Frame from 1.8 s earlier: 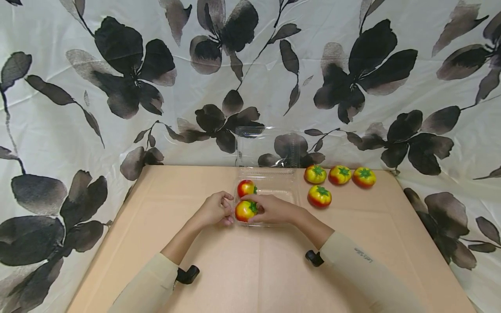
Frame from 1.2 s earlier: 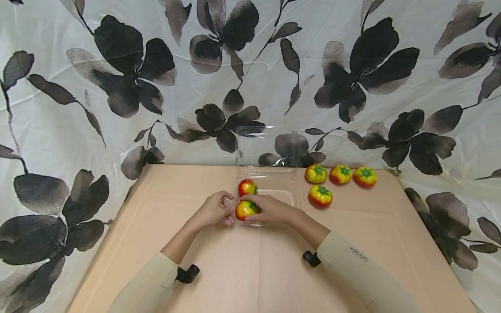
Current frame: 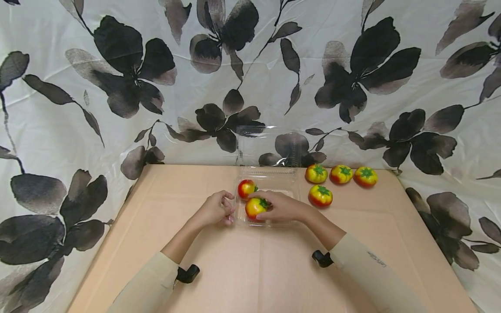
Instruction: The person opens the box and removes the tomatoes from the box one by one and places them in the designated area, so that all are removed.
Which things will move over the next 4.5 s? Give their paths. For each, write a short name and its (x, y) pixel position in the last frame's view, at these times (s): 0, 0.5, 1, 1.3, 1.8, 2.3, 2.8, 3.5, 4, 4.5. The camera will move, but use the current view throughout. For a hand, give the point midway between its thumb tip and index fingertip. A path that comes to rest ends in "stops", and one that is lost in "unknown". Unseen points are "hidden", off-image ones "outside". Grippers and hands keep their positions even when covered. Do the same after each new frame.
red and yellow tomato: (257, 209) (270, 204) (288, 203) (302, 200) (325, 192) (344, 189) (353, 195) (352, 197) stops
right hand: (250, 209) (264, 207) (283, 205) (297, 202) (321, 192) (341, 188) (350, 193) stops

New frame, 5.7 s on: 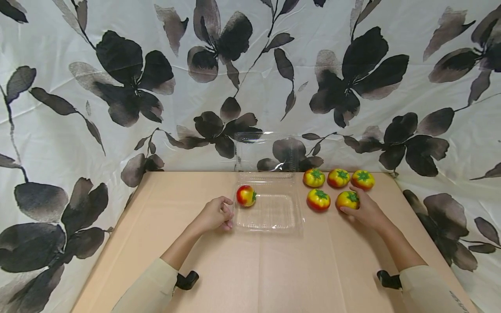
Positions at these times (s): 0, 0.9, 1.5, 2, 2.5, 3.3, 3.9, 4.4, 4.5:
right hand: (346, 197) (346, 196) (330, 186) (300, 186) (274, 190) (247, 196) (242, 197) stops

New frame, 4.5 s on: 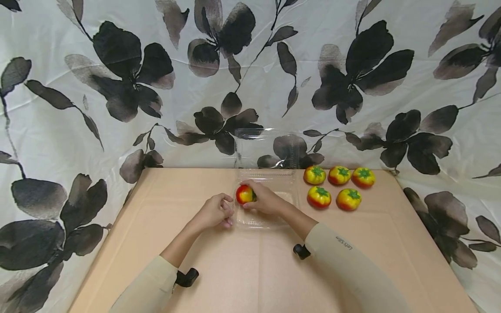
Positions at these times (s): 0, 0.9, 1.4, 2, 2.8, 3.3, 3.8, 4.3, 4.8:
red and yellow tomato: (246, 194) (249, 194) (259, 194) (280, 192) (324, 187) (355, 184) (375, 187) (379, 193) (378, 195)
right hand: (239, 196) (242, 196) (252, 196) (272, 194) (320, 186) (350, 182) (369, 184) (377, 190) (376, 194)

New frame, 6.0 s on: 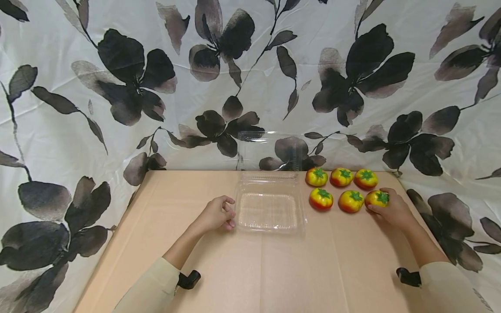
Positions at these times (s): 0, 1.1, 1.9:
right hand: (378, 199) (377, 198) (383, 186)

